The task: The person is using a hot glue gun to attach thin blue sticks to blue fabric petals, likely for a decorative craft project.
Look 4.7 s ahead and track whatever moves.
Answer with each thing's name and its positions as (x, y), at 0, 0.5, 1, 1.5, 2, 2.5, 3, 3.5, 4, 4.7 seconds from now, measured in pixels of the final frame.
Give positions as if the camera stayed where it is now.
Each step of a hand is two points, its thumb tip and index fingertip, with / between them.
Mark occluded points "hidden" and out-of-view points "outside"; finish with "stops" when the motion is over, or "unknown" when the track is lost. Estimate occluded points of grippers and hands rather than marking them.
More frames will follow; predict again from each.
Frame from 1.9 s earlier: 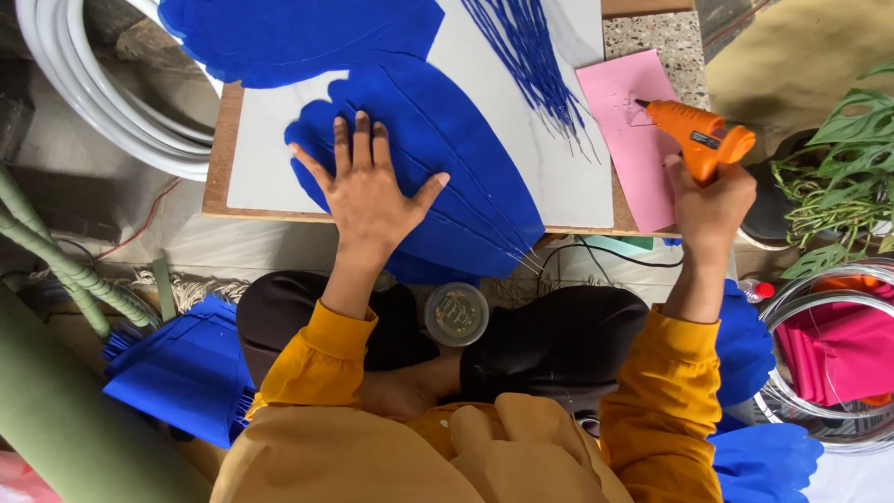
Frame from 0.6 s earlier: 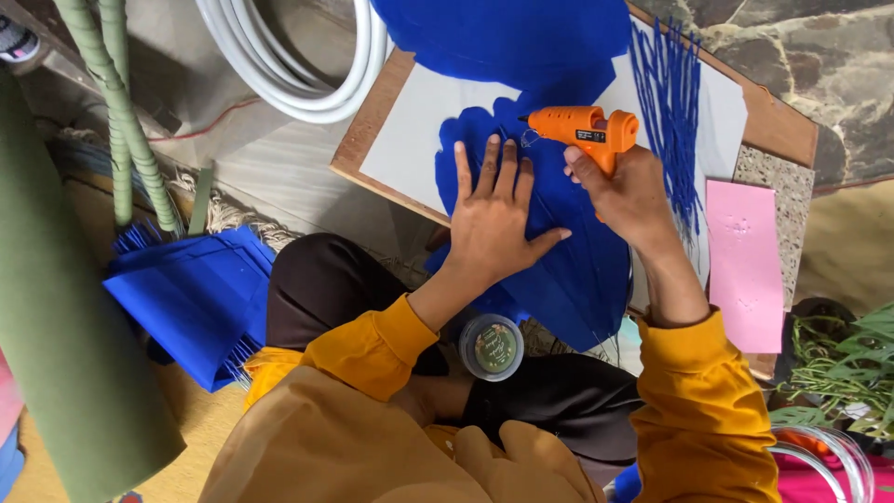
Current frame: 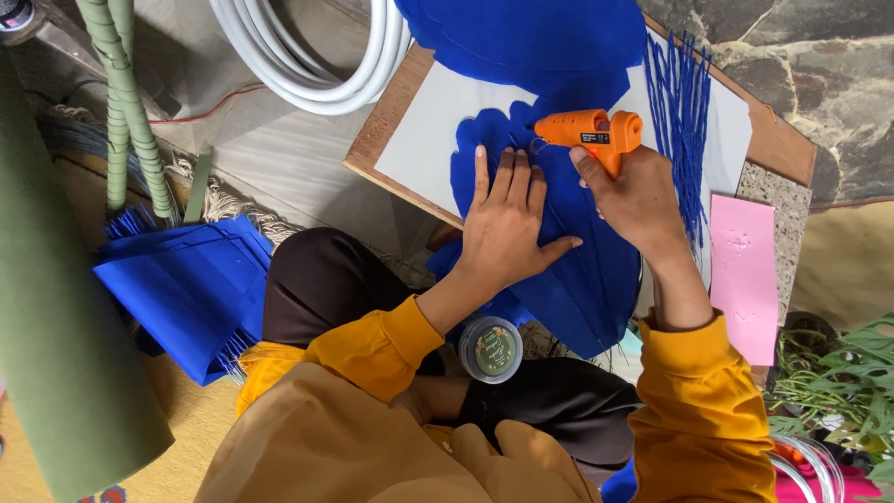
orange hot glue gun: (595, 134) (591, 132) (594, 134) (588, 134) (593, 133) (608, 142) (803, 161) (794, 294) stops
left hand: (575, 241)/(538, 170) (575, 242)/(537, 171) (574, 241)/(537, 170) (573, 241)/(537, 170) (574, 241)/(538, 170) (575, 242)/(538, 172) (588, 241)/(539, 173) (592, 243)/(543, 173) (599, 245)/(542, 171) (545, 213)/(537, 169)
right hand: (578, 150)/(588, 181) (576, 150)/(592, 180) (578, 152)/(605, 187) (570, 152)/(600, 189) (577, 152)/(606, 186) (587, 162)/(605, 188) (808, 188)/(763, 144) (773, 302)/(762, 307) (837, 356)/(840, 361) (597, 262)/(590, 241)

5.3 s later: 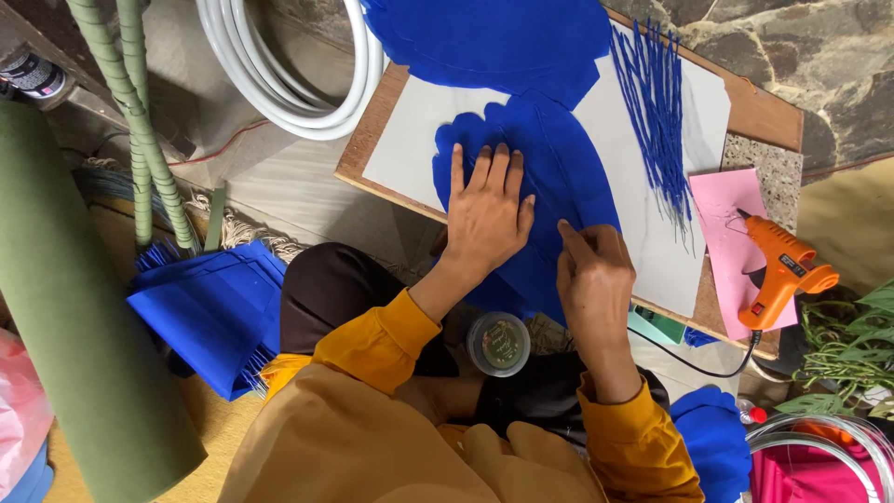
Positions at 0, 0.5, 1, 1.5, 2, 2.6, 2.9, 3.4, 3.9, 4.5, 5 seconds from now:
orange hot glue gun: (786, 260) (786, 260) (786, 260) (786, 260) (786, 260) (786, 260) (792, 258) (799, 265) (724, 189) (612, 133) (601, 128)
blue fabric petal with stick veins: (534, 201) (534, 201) (534, 201) (534, 201) (534, 201) (555, 206) (555, 198) (547, 205) stops
left hand: (530, 194)/(519, 152) (523, 196)/(518, 152) (522, 197)/(518, 146) (521, 196)/(517, 151) (526, 196)/(524, 150) (551, 227)/(528, 179) (551, 208)/(543, 155) (577, 246)/(588, 253) (562, 253)/(563, 264) (559, 259)/(560, 261) (555, 264)/(558, 260)
right hand: (573, 245)/(562, 224) (569, 243)/(557, 224) (564, 244)/(553, 226) (568, 256)/(563, 232) (574, 263)/(564, 236) (782, 306)/(836, 299) (750, 287)/(786, 306) (772, 279)/(774, 292) (681, 204)/(680, 197) (595, 158)/(597, 162) (585, 150)/(592, 169)

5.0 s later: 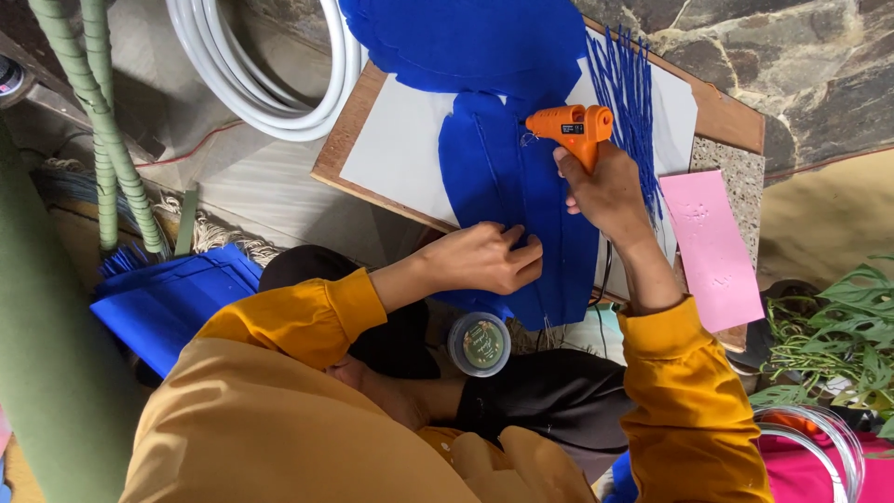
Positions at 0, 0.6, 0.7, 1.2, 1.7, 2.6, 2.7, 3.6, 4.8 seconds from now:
orange hot glue gun: (573, 127) (573, 126) (572, 124) (579, 137) (573, 123) (576, 135) (575, 134) (581, 157) (585, 174)
right hand: (557, 148)/(565, 167) (563, 151)/(575, 169) (562, 148)/(577, 167) (571, 160)/(583, 180) (562, 147)/(574, 161) (575, 153)/(587, 172) (571, 152)/(583, 171) (579, 175)/(590, 196) (581, 181)/(599, 212)

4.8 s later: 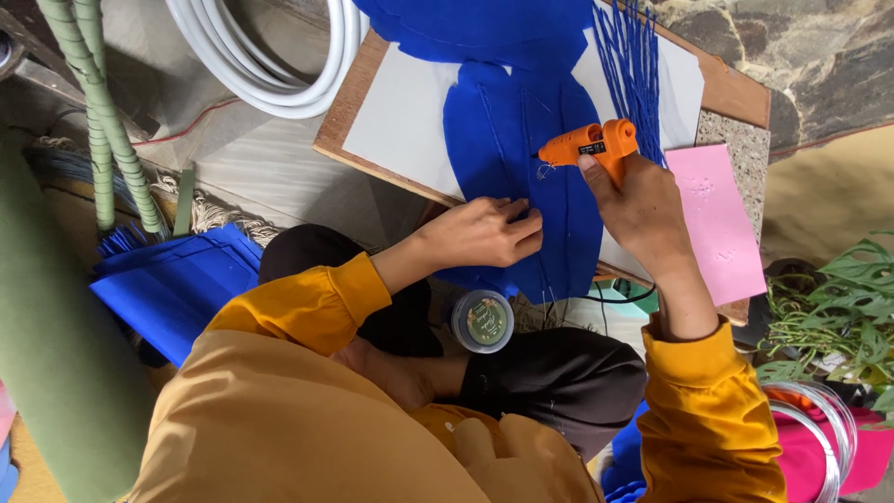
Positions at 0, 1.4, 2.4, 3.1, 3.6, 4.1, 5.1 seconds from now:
orange hot glue gun: (592, 145) (598, 176) (602, 195) (801, 231) (766, 235) stops
left hand: (532, 229)/(537, 230) (530, 225)/(537, 229) (532, 225)/(535, 229) (532, 217)/(542, 229) (545, 210)/(558, 226) (554, 212)/(563, 212) (502, 142)/(528, 103)
right hand: (588, 151)/(606, 184) (590, 189)/(607, 210) (595, 209)/(615, 236) (777, 241)/(758, 255) (741, 256)/(767, 258) (577, 284)/(588, 260) (592, 295)/(585, 261)

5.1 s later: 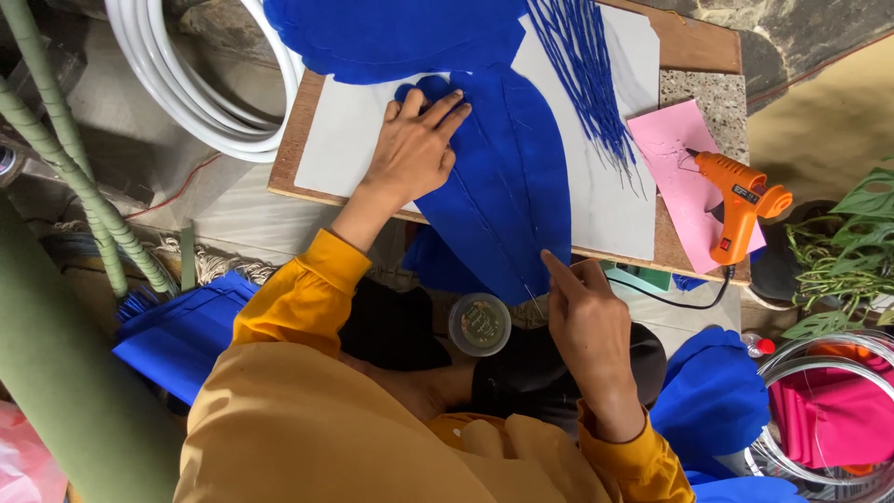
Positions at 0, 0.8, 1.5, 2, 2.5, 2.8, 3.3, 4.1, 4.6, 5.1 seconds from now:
blue fabric petal with stick veins: (489, 175) (489, 175) (489, 175) (494, 181) (482, 185) (481, 186) (481, 186) (473, 184) (473, 179) (480, 188)
left hand: (451, 147)/(468, 104) (490, 153)/(467, 107) (498, 166)/(469, 106) (445, 134)/(449, 104) (454, 181)/(477, 151) (454, 180)/(479, 155) (449, 181)/(476, 154) (458, 189)/(470, 155) (469, 185)/(466, 144) (482, 199)/(469, 160)
right hand: (561, 283)/(548, 251) (545, 291)/(529, 260) (557, 286)/(545, 263) (568, 305)/(583, 275) (588, 312)/(600, 290) (571, 202)/(573, 187) (550, 139)/(549, 140) (638, 375)/(638, 375) (640, 370)/(659, 369) (634, 354)/(649, 354)

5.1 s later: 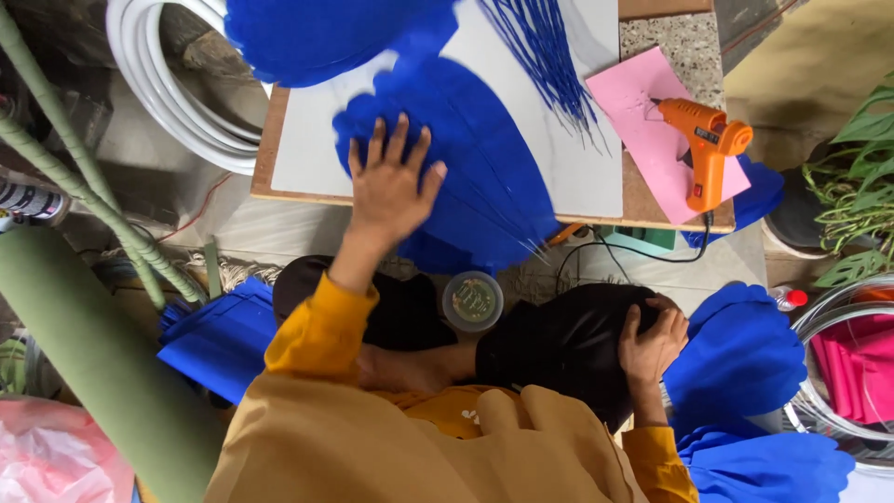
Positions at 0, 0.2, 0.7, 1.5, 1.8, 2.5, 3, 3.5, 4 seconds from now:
orange hot glue gun: (705, 133) (705, 133) (705, 133) (705, 133) (705, 133) (705, 133) (715, 126) (633, 213) (603, 253)
left hand: (443, 169)/(428, 135) (447, 196)/(415, 165) (356, 104)/(354, 45) (440, 107)/(410, 55) (456, 176)/(427, 130) (460, 172)/(421, 112) (616, 260)/(637, 235) (655, 256)/(657, 235) (608, 297)/(607, 260)
right hand: (634, 310)/(650, 308) (634, 308)/(649, 302) (633, 303)/(645, 296) (632, 300)/(642, 291) (632, 304)/(643, 295) (713, 272)/(759, 263) (710, 173)/(723, 176) (645, 257)/(669, 257) (649, 329)/(665, 292)

